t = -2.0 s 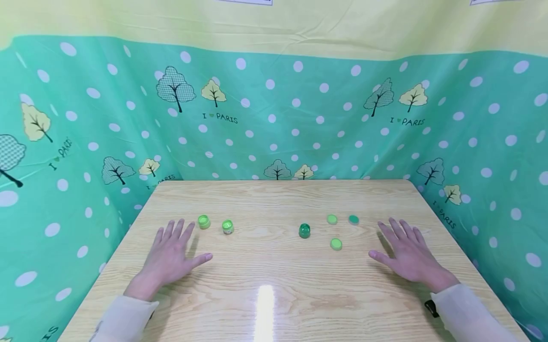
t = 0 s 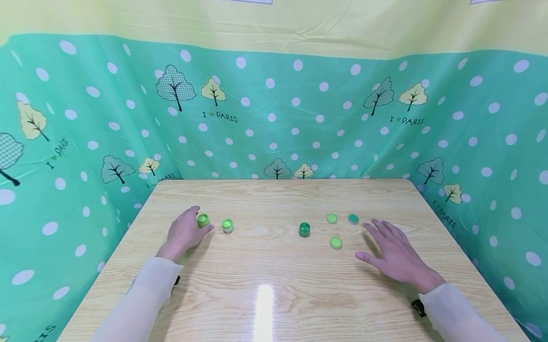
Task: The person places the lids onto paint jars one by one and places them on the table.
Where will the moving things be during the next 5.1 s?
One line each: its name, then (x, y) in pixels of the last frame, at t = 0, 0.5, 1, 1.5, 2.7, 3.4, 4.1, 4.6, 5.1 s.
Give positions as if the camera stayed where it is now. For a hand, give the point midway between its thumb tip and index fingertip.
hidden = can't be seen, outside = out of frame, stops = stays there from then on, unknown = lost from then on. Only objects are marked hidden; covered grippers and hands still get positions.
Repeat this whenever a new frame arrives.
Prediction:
light green paint jar: (203, 220) (204, 220) (204, 219) (203, 220) (212, 223) (230, 226) (244, 230) (250, 232) (255, 237)
left hand: (199, 217) (200, 220) (200, 223) (200, 223) (212, 228) (230, 231) (243, 236) (249, 239) (255, 243)

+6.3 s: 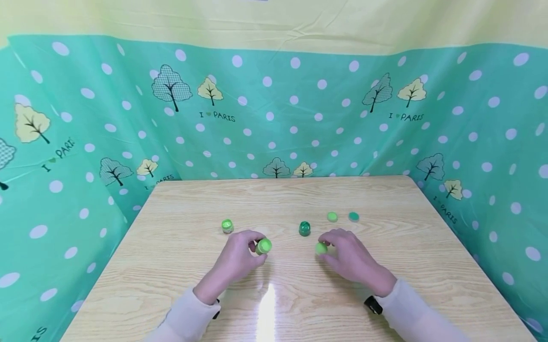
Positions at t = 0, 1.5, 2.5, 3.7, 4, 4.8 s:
light green paint jar: (264, 246) (269, 258) (274, 265) stops
light green jar lid: (321, 249) (303, 256) (295, 260) (288, 259) stops
left hand: (263, 253) (268, 264) (273, 271) (276, 266) stops
right hand: (317, 252) (299, 260) (290, 267) (283, 265) stops

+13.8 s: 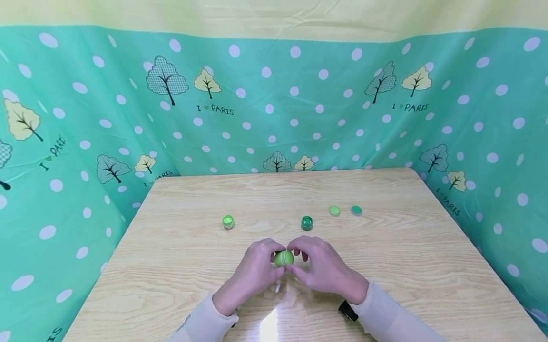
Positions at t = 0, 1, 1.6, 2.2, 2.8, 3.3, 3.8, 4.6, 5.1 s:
light green paint jar: (279, 258) (279, 258) (279, 258) (279, 257) (271, 253) (241, 246) (219, 239) (217, 241) hidden
light green jar lid: (289, 257) (288, 257) (288, 257) (288, 256) (275, 252) (244, 244) (220, 237) (218, 239) hidden
left hand: (284, 265) (284, 265) (284, 265) (284, 263) (272, 258) (239, 250) (216, 241) (214, 240) (219, 224)
right hand: (284, 264) (284, 261) (283, 264) (283, 262) (287, 255) (289, 256) (295, 255) (298, 253) (311, 240)

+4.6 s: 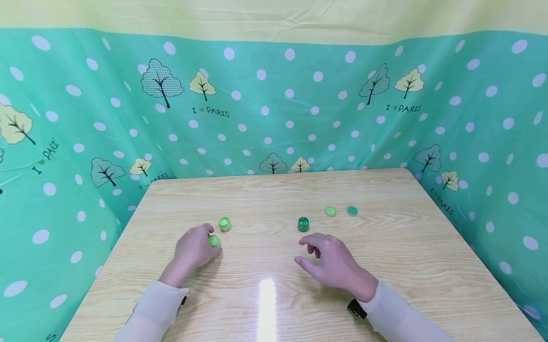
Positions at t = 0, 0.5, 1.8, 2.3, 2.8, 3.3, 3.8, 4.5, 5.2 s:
light green paint jar: (224, 224) (224, 224) (225, 222) (232, 221) (242, 227) (251, 235) (255, 239) (257, 241) (260, 244)
light green jar lid: (330, 211) (330, 211) (330, 211) (330, 211) (331, 212) (330, 211) (329, 212) (328, 214) (326, 221)
left hand: (211, 242) (216, 226) (220, 229) (227, 227) (239, 234) (247, 242) (251, 245) (253, 249) (257, 252)
right hand: (295, 254) (307, 241) (325, 219) (327, 214) (327, 212) (327, 212) (326, 215) (325, 216) (321, 223)

